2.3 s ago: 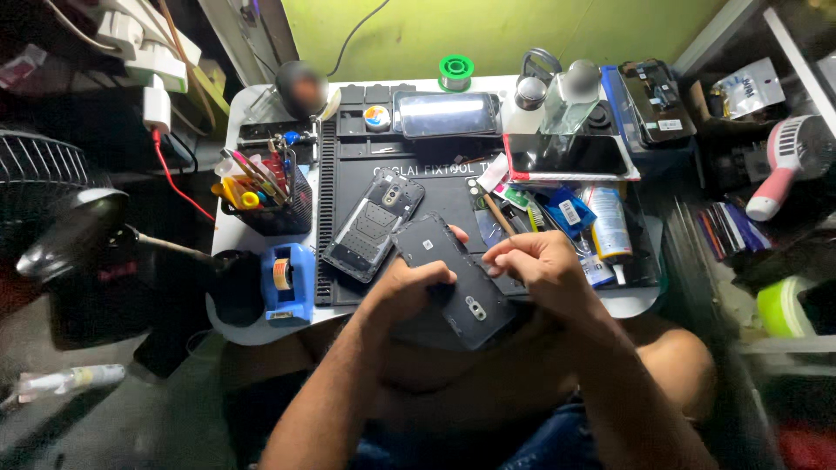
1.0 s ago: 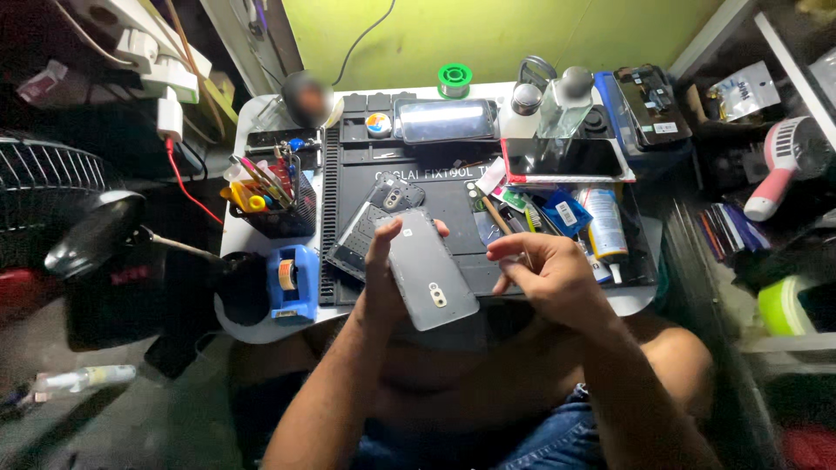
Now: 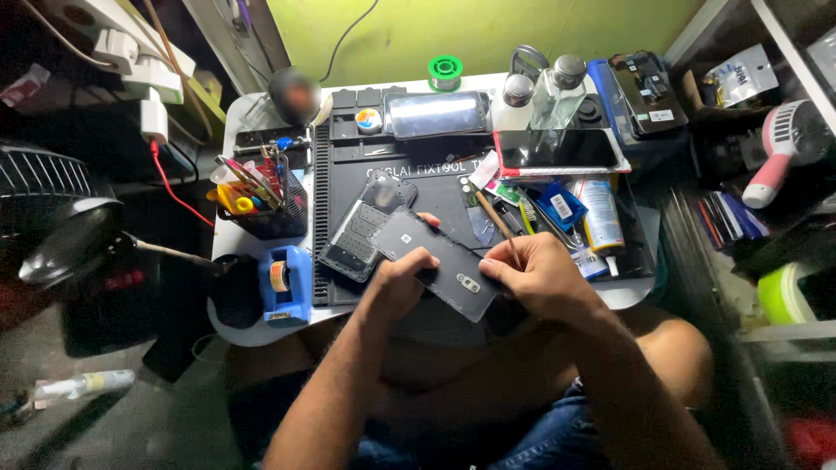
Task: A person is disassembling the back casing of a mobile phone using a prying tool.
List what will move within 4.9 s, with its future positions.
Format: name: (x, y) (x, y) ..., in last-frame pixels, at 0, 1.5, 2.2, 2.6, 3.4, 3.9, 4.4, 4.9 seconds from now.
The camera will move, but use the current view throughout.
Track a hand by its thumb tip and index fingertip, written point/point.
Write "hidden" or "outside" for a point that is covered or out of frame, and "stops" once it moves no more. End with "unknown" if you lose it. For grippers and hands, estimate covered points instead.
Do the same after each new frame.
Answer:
black phone back cover: (439, 265) (447, 276) (451, 280) (453, 277) (455, 279) (456, 280) (455, 280) (444, 279)
thin metal prying tool: (515, 253) (491, 251) (504, 249) (506, 244) (504, 244) (505, 243) (505, 244) (503, 233)
left hand: (441, 257)/(436, 237) (444, 276)/(458, 234) (449, 278)/(459, 233) (453, 277)/(462, 233) (453, 280)/(462, 238) (453, 280)/(462, 236) (451, 279)/(461, 233) (446, 275)/(463, 230)
right hand: (484, 265)/(482, 271) (477, 258)/(479, 243) (462, 271)/(467, 271) (467, 258)/(469, 265) (464, 256)/(466, 265) (467, 265)/(468, 269) (466, 261)/(465, 267) (504, 275)/(490, 250)

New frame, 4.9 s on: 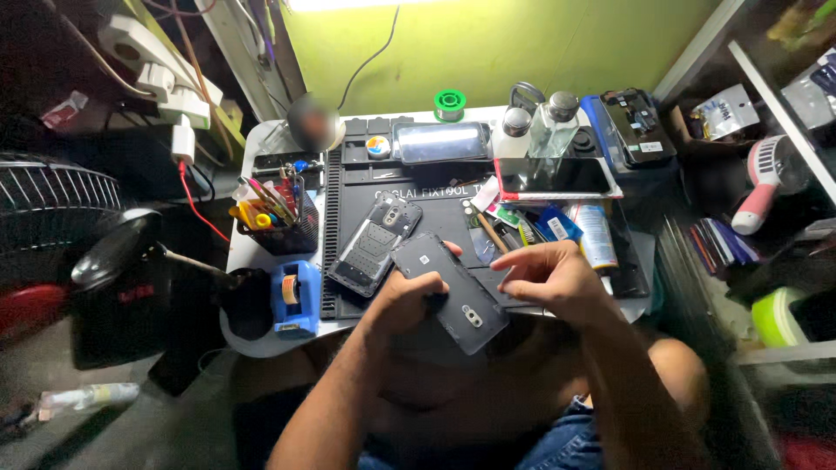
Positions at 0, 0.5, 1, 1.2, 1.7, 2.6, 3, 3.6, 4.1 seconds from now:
black phone back cover: (448, 292) (434, 278) (449, 276) (446, 279) (448, 272) (450, 275) (450, 274) (446, 279) (445, 280)
thin metal prying tool: (504, 250) (502, 239) (499, 228) (465, 262) (483, 258) stops
left hand: (450, 289)/(466, 247) (416, 242)/(443, 241) (455, 274)/(449, 240) (464, 272)/(458, 251) (459, 279)/(449, 243) (458, 285)/(445, 244) (452, 280)/(442, 243) (451, 287)/(450, 245) (457, 273)/(460, 254)
right hand: (505, 290)/(492, 266) (505, 316)/(498, 316) (509, 274)/(491, 239) (484, 278)/(467, 268) (481, 259)/(472, 251) (479, 263)/(469, 256) (475, 266)/(470, 257) (489, 265)/(478, 260) (482, 267)/(475, 264)

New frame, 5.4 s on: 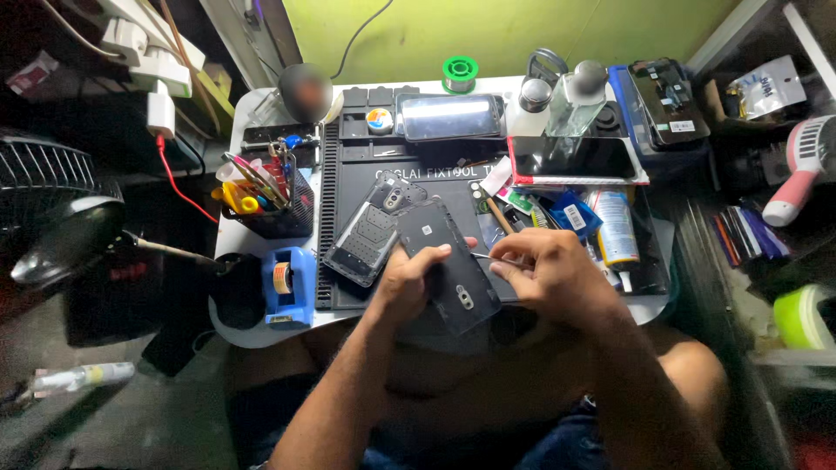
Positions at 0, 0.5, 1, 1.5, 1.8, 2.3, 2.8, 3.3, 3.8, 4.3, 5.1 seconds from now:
thin metal prying tool: (494, 257) (483, 256) (481, 260) (478, 265) stops
left hand: (469, 239)/(471, 224) (381, 221)/(435, 197) (375, 220)/(465, 258) (379, 222)/(472, 270) (387, 221)/(469, 276) (389, 225)/(459, 271) (394, 227)/(463, 280) (392, 223)/(460, 277) (395, 226)/(463, 270) (394, 224)/(455, 269) (397, 225)/(454, 270)
right hand: (496, 264)/(489, 263) (486, 256)/(481, 251) (482, 267)/(483, 253) (489, 265)/(483, 270) (487, 264)/(481, 271) (481, 268)/(479, 269) (484, 265)/(481, 272) (487, 263)/(490, 278) (486, 263)/(489, 278) (479, 265)/(475, 273) (486, 268)/(479, 268)

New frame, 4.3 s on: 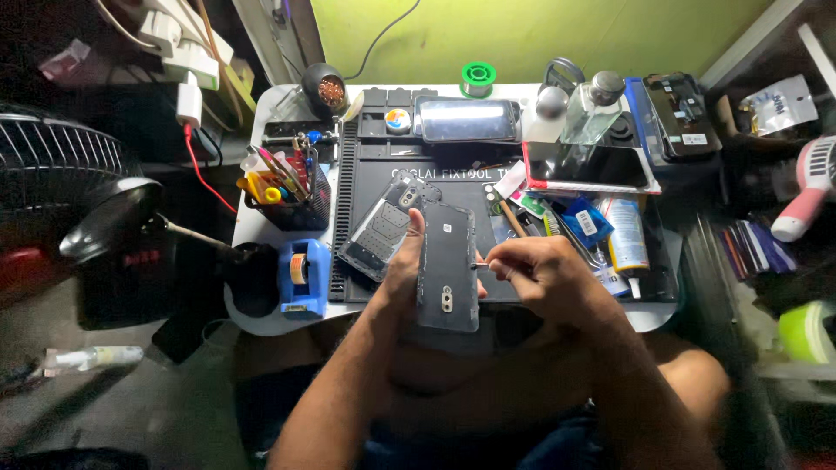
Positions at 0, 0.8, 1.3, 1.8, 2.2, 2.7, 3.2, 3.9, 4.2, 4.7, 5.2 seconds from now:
thin metal prying tool: (489, 265) (491, 265) (493, 265) (493, 269) (496, 266) (524, 265) hidden hidden hidden hidden hidden
left hand: (412, 221)/(470, 267) (416, 221)/(470, 267) (418, 223)/(474, 272) (423, 221)/(480, 273) (422, 224)/(478, 272) (434, 220)/(481, 261) (429, 222)/(481, 259) (427, 221)/(480, 258) (429, 219)/(478, 250) (444, 226)/(480, 224) (462, 247)/(489, 231)
right hand: (494, 264)/(489, 271) (500, 267)/(493, 267) (499, 262)/(498, 269) (497, 266)/(499, 275) (504, 264)/(499, 271) (512, 266)/(502, 266) (520, 264)/(509, 265) (513, 301)/(523, 315) (515, 315)/(521, 315) (517, 303)/(508, 299) (487, 269)/(491, 255)

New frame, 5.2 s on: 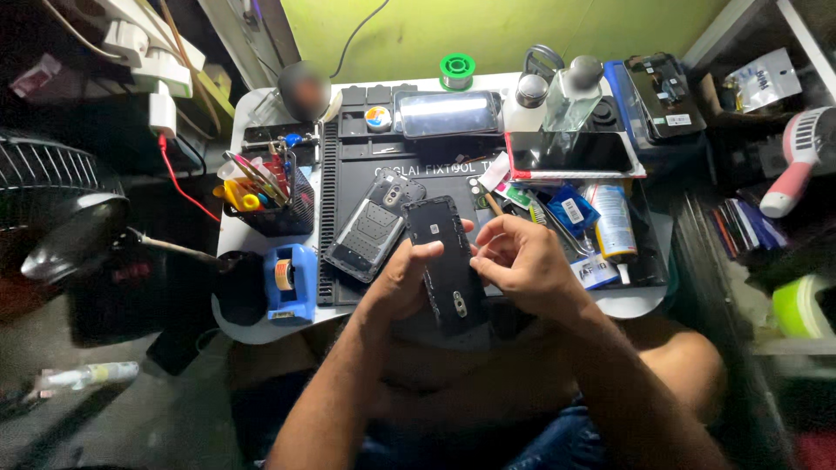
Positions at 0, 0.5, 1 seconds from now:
right hand: (472, 263)/(476, 249) (487, 264)/(493, 249) (476, 259)/(475, 248)

